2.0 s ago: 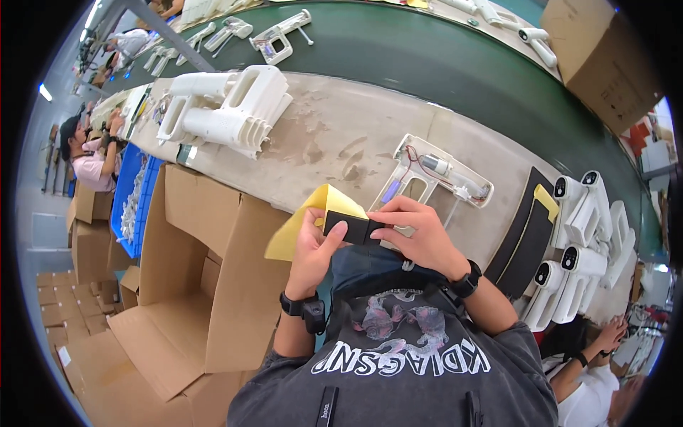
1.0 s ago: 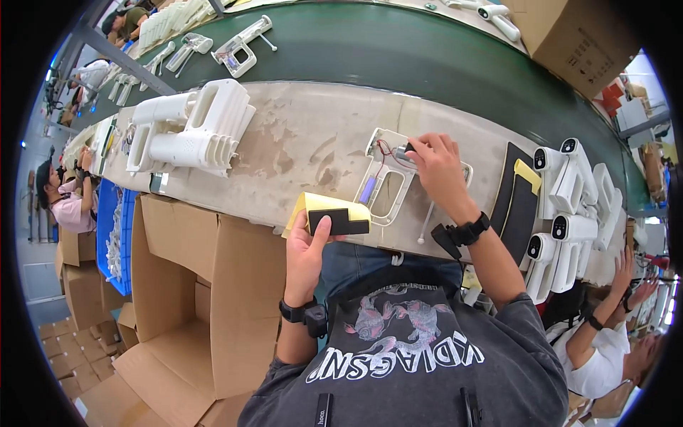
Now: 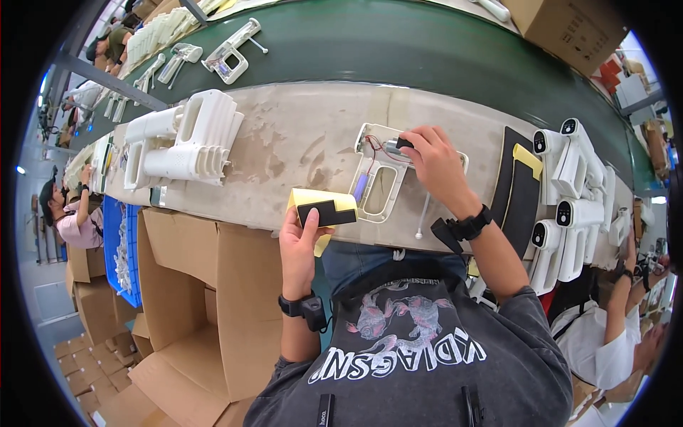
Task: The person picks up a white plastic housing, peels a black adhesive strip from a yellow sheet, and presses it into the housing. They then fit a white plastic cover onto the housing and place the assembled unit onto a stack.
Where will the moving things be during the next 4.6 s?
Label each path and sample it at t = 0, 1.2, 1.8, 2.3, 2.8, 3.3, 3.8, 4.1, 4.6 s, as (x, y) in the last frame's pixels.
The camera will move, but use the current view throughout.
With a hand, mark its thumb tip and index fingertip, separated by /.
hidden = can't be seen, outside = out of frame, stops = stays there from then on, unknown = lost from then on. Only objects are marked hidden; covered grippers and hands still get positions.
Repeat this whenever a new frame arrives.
yellow backing sheet: (322, 202) (310, 202) (307, 202) (293, 165) stops
white plastic cover: (152, 127) (152, 127) (152, 127) (152, 127) (152, 127) (152, 127) (157, 126) (152, 126) (333, 121)
black adhesive pad: (346, 217) (361, 188) stops
left hand: (313, 209)/(316, 199) (298, 205)/(300, 196) (294, 203)/(295, 193) (275, 153)/(266, 152) (201, 154)/(189, 150) (226, 110)/(210, 112) (157, 145)/(135, 136) (146, 144)/(123, 144) (320, 164)/(266, 142)
right hand: (405, 150)/(403, 137) (377, 188)/(358, 177) (383, 183)/(356, 175) (419, 190)/(403, 184) (399, 201)/(385, 194) (419, 210)/(408, 201) (433, 211)/(422, 200) (435, 214)/(425, 203) (432, 178)/(459, 124)

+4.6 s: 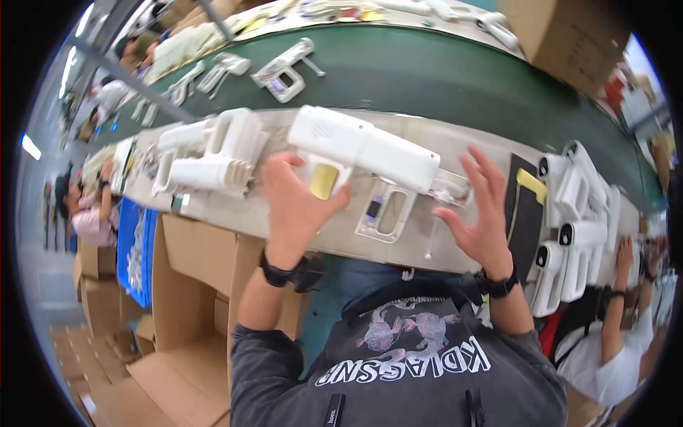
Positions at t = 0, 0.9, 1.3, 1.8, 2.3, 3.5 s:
white housing with motor: (403, 196) (403, 196) (416, 191) (415, 191) (414, 209) (626, 207)
white plastic cover: (357, 147) (417, 179) (418, 180) (417, 181) (416, 198) (629, 200)
left hand: (343, 186)/(296, 161) (384, 201)/(376, 177) (386, 207)/(376, 180) (390, 204)/(365, 183) (383, 193)/(377, 184) (387, 223)/(393, 216)
right hand: (443, 203)/(468, 155) (460, 205)/(466, 173) (462, 203)/(463, 171) (460, 203)/(454, 169) (462, 218)/(466, 179) (639, 243)/(635, 241)

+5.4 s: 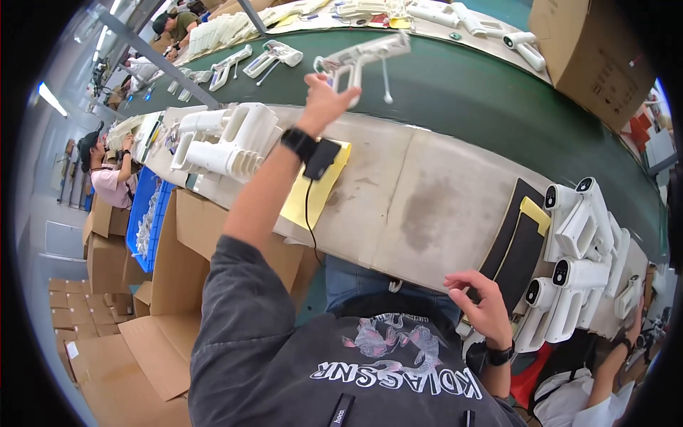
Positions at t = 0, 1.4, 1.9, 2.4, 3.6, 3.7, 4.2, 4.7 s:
yellow backing sheet: (314, 188) (328, 182) (318, 187) (321, 212) (323, 189) (325, 190) (326, 194) (320, 193)
white housing with motor: (361, 59) (394, 184) stops
black adhesive pad: hidden hidden hidden (335, 250) (430, 164) (415, 167) (397, 170) (399, 170)
black adhesive pad: hidden hidden hidden hidden (315, 218) (318, 218) (325, 222) (335, 224)
left hand: (358, 89)/(315, 78) (331, 164)/(315, 163) (318, 160)/(308, 156) (318, 260)/(300, 239) (299, 213)/(288, 201) (302, 213)/(290, 201) (308, 218)/(296, 204) (320, 226)/(301, 209)
right hand: (452, 294)/(449, 280) (385, 277)/(378, 261) (386, 256)/(377, 242) (341, 257)/(334, 239) (429, 174)/(430, 156) (416, 175)/(415, 159) (400, 175)/(398, 159) (344, 235)/(340, 215)

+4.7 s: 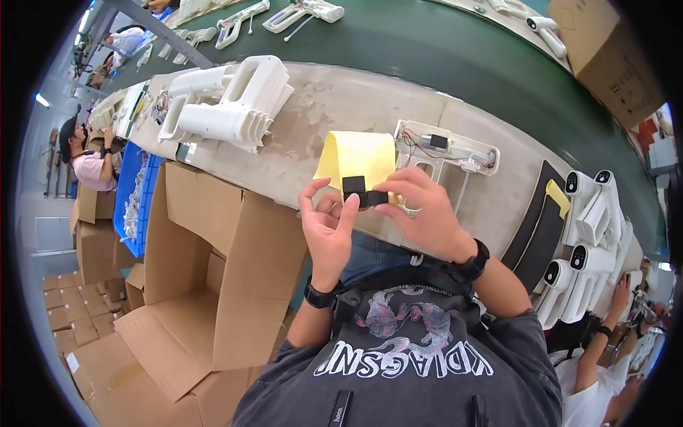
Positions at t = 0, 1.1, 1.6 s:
yellow backing sheet: (357, 160) (336, 164) (342, 164)
black adhesive pad: (377, 197) (401, 182) (401, 182)
left hand: (355, 199)/(330, 178) (321, 178)/(296, 164) (200, 244)/(198, 242)
right hand: (382, 210)/(381, 187) (429, 178)/(401, 169) (422, 223)/(410, 225)

